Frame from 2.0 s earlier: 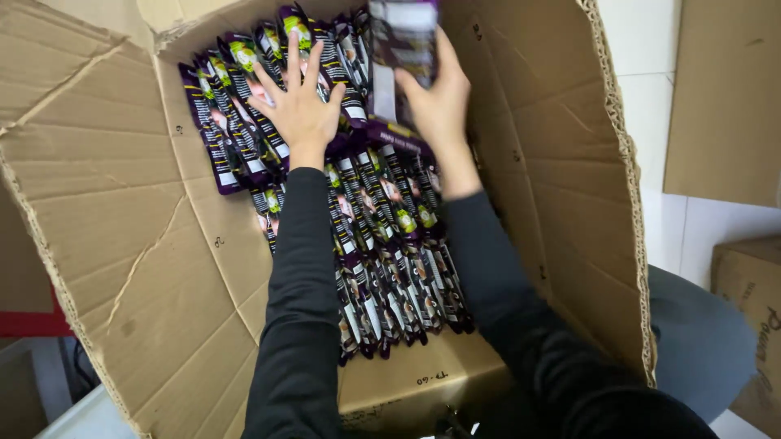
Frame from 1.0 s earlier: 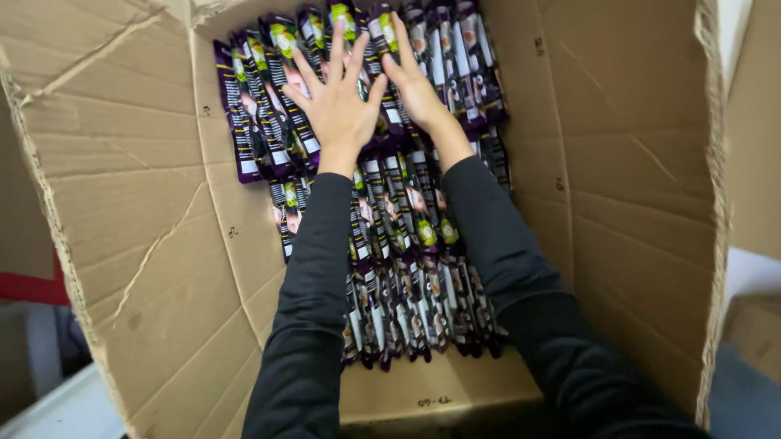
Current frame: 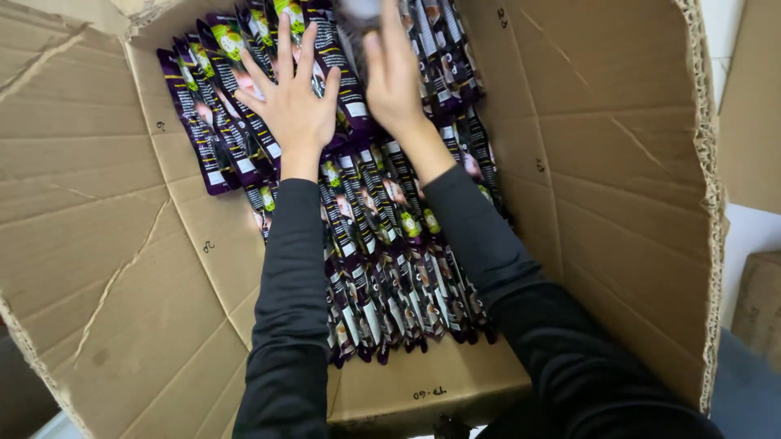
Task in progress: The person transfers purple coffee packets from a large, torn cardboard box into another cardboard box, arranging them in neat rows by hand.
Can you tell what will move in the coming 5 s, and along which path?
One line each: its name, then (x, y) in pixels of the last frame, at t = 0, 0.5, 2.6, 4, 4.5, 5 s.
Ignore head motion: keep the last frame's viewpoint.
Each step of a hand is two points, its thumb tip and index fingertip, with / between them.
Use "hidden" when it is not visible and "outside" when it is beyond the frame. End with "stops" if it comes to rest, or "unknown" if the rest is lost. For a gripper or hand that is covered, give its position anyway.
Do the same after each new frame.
purple coffee packet: (364, 49) (349, 65) hidden hidden hidden hidden
left hand: (339, 75)/(311, 27) (341, 73)/(313, 22) outside outside outside unknown
right hand: (372, 39)/outside (338, 36)/outside unknown

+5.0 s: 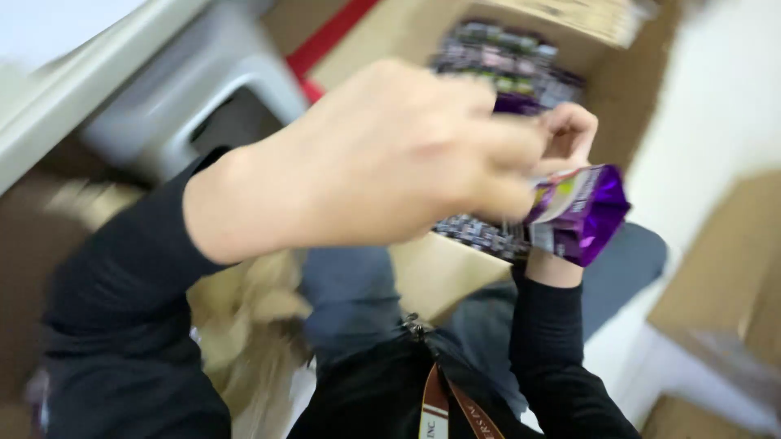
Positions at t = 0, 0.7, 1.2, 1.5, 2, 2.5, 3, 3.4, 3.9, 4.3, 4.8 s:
purple coffee packet: (256, 204) (523, 114) (519, 138) (513, 140) (490, 134) (462, 141) (491, 145) (522, 154) (537, 165) (571, 105) (555, 103)
purple coffee packet: (574, 213) (532, 183) (523, 187) (519, 189) (620, 155) (566, 158) (551, 158) (533, 158) (545, 170) (572, 123) hidden
left hand: (475, 194)/(496, 201) (527, 107)/(521, 71) (464, 122)/(506, 138) (509, 150)/(517, 137) (482, 139)/(500, 133) (446, 134)/(476, 141) (466, 135)/(495, 139) (523, 163)/(515, 126) (536, 176)/(532, 157) (548, 102)/(553, 80) (524, 83)/(530, 62)
right hand: (504, 159)/(542, 102) (538, 184)/(561, 153) (546, 197)/(546, 146) (525, 171)/(533, 140) (563, 196)/(593, 140) (630, 196)/(575, 155) (590, 192)/(564, 154) (522, 180)/(545, 145) (532, 190)/(527, 195) (570, 106)/(586, 94) (566, 88)/(582, 72)

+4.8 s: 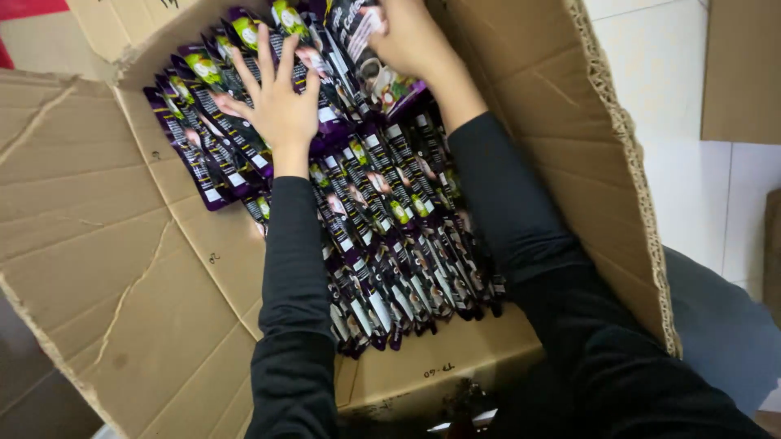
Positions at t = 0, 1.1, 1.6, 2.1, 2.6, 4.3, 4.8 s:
purple coffee packet: (372, 61) (300, 71) hidden hidden hidden hidden hidden
purple coffee packet: hidden hidden (397, 78) (358, 79) (335, 79) hidden hidden
left hand: (314, 72)/(296, 39) (277, 53)/(272, 21) (304, 66)/(262, 14) (317, 67)/(271, 23) (319, 72)/(277, 24) outside outside
right hand: (367, 32)/outside (325, 88)/(332, 31) (392, 76)/(404, 44) unknown

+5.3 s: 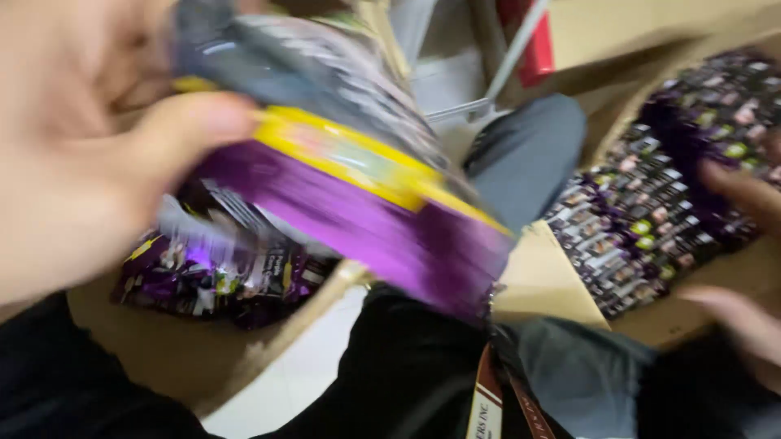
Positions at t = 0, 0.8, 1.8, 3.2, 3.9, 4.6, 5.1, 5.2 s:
purple coffee packet: (348, 152) outside (686, 229) (645, 225) outside outside (770, 170) (770, 168)
purple coffee packet: hidden outside (661, 268) outside outside hidden hidden hidden
left hand: (267, 120)/(263, 58) (766, 258)/(762, 247) (628, 211)/(635, 219) (649, 215)/(645, 211) (764, 245)/(756, 245) (777, 175)/outside outside outside
right hand: (665, 305)/(772, 163) outside (700, 280)/(767, 230) outside outside outside (765, 176)/outside (768, 170)/outside

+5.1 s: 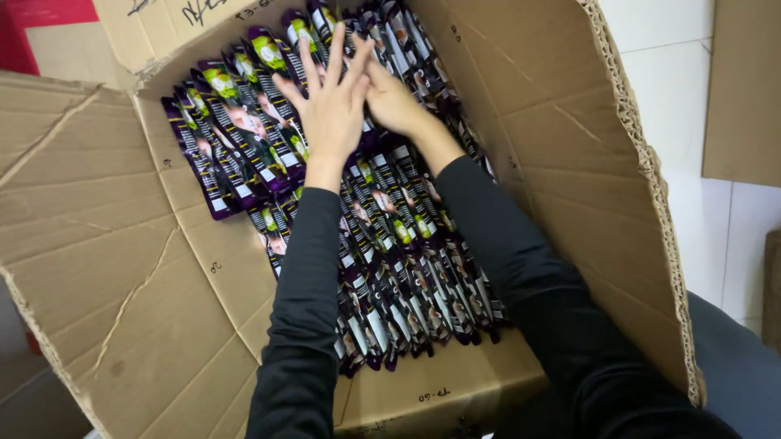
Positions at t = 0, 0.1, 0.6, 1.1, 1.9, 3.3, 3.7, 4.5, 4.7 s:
purple coffee packet: hidden hidden (467, 157) (375, 58) (396, 64) hidden hidden hidden hidden
left hand: (365, 76)/(360, 40) (358, 74)/(363, 44) (368, 88)/(340, 37) (356, 89)/(331, 39) (302, 155)/(284, 96) outside outside outside outside
right hand: (360, 75)/(357, 29) (351, 73)/(351, 30) (472, 188)/(485, 150) (385, 60)/(381, 10) (399, 41)/(392, 5) unknown

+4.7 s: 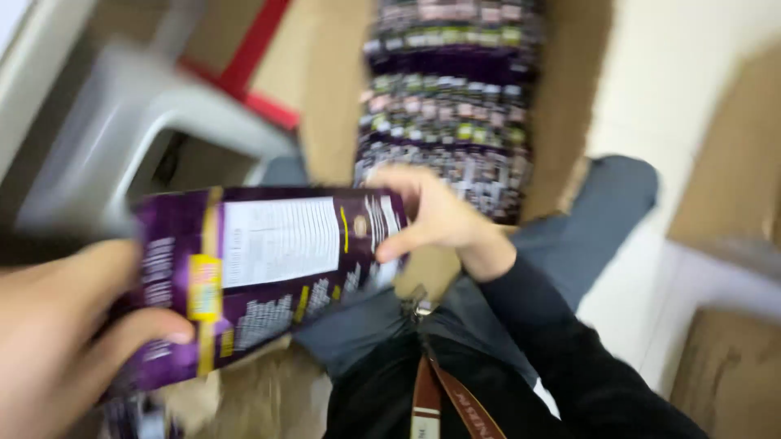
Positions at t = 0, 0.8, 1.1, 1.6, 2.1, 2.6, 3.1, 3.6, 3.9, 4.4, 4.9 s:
purple coffee packet: (269, 274) (550, 179) (492, 135) (525, 104) (453, 107) (500, 139) (569, 87) (550, 33) (535, 39) (499, 48) (504, 39)
purple coffee packet: hidden (779, 229) (735, 195) (526, 122) (633, 112) (513, 158) (558, 122) (527, 163) (527, 163) (527, 163) (528, 147)
left hand: (191, 318)/(174, 272) (503, 163)/(546, 173) (430, 148)/(465, 139) (513, 156)/(494, 109) (431, 126)/(448, 98) (512, 171)/(492, 103) (533, 95)/(553, 86) (523, 60)/(518, 42) (506, 53)/(502, 32) (499, 55)/(517, 40) (512, 62)/(511, 27)
right hand: (385, 259)/(367, 207) (772, 277)/(735, 223) outside/(774, 164) (536, 170)/(560, 118) (578, 137)/(583, 95) (513, 131)/(491, 150) (553, 116)/(577, 93) (556, 61)/(562, 25) (538, 58)/(540, 24) (494, 69)/(506, 39) (497, 148)/(530, 115)

